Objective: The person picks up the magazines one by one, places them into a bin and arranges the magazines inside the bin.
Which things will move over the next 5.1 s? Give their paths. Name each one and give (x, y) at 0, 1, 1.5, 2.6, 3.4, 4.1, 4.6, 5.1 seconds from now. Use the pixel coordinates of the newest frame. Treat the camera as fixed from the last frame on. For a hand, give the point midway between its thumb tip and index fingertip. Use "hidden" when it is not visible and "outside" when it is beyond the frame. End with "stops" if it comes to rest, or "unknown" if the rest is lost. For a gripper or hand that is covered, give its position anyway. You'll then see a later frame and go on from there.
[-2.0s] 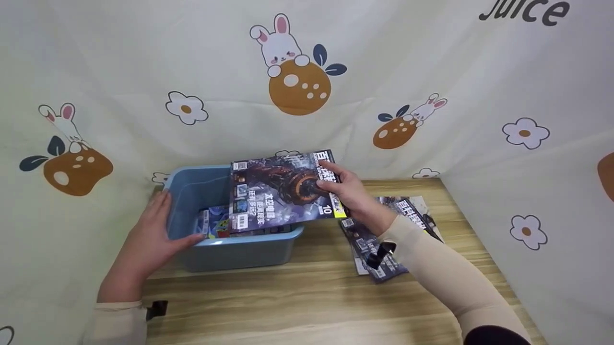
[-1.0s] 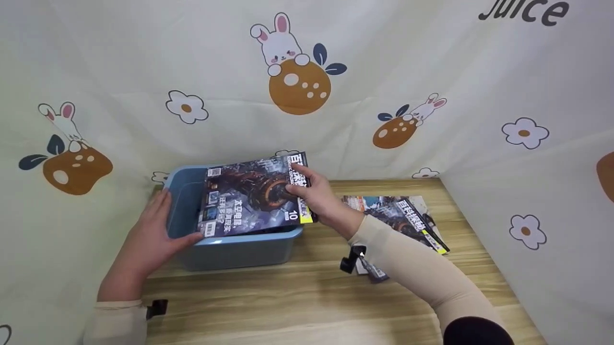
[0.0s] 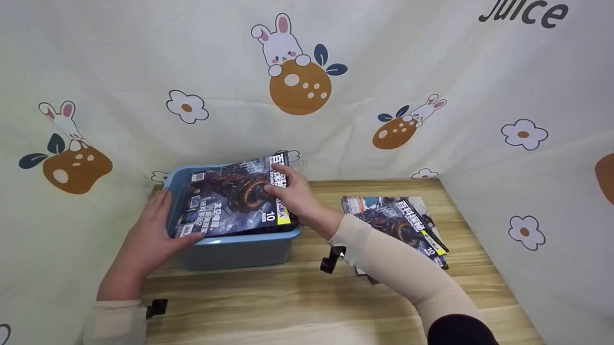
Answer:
dark sci-fi magazine with orange ring: (236, 198) (239, 216) stops
dark sci-fi magazine with orange ring: (395, 228) (395, 228) (395, 228) (395, 228) (392, 231) (392, 233) (395, 232) (384, 214)
right hand: (264, 178) (272, 180) (323, 201) (405, 222) (406, 223) (407, 222) (409, 215) (406, 199)

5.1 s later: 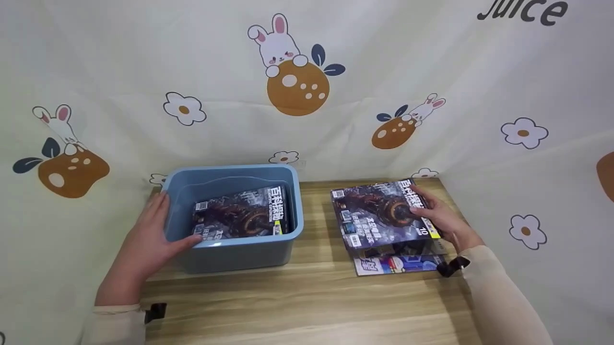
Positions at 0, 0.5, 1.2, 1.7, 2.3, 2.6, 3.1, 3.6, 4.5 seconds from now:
dark sci-fi magazine with orange ring: (383, 215) (368, 201) (353, 190) (334, 188) (303, 190) (292, 192) (275, 196) (260, 195) (244, 196)
right hand: (406, 200) (395, 187) (383, 177) (367, 173) (338, 173) (327, 175) (310, 178) (295, 176) (276, 175)

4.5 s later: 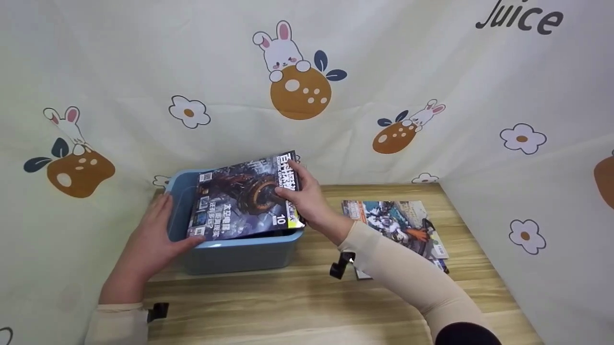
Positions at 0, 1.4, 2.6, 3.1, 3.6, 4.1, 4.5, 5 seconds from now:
dark sci-fi magazine with orange ring: (247, 197) (239, 203) (240, 216) stops
right hand: (278, 177) (267, 180) (348, 217) (399, 220) (415, 231) (415, 225) (413, 223) (416, 216)

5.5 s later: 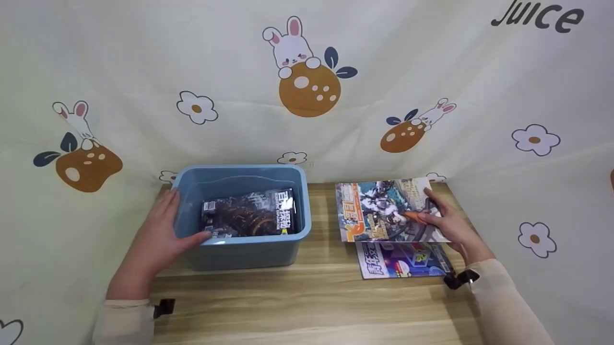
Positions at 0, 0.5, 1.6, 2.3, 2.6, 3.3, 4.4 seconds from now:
robot-cover magazine with orange title: (390, 210) (376, 197) (339, 188) (317, 188) (308, 188) (283, 192) (256, 192)
right hand: (418, 204) (407, 193) (375, 180) (353, 178) (345, 177) (320, 177) (291, 178)

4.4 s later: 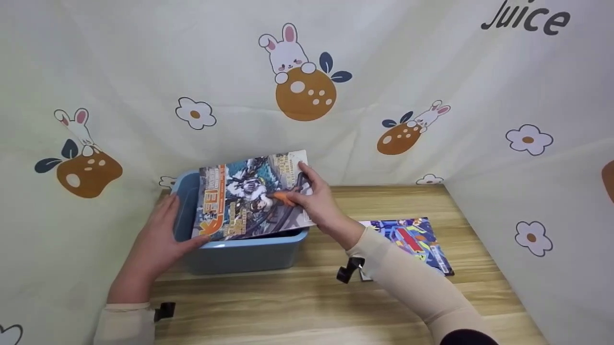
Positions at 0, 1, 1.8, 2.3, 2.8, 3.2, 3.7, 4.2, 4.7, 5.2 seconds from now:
robot-cover magazine with orange title: (254, 196) (238, 198) (243, 202) (249, 214) stops
right hand: (289, 181) (272, 184) (270, 179) (293, 181) (342, 210) (372, 224) (395, 235) (417, 238) (421, 241) (423, 238)

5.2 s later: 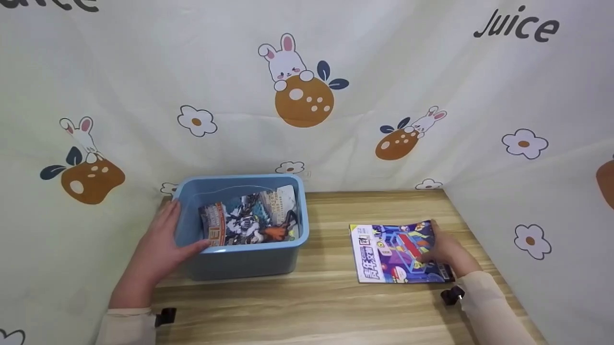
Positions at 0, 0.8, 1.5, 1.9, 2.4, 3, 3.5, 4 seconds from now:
colorful purple cartoon magazine: (399, 252) (398, 251) (395, 247) (396, 240) (396, 229) (392, 217) (383, 207) (374, 200)
right hand: (423, 243) (416, 238) (412, 235) (418, 226) (419, 219) (415, 207) (407, 197) (400, 188)

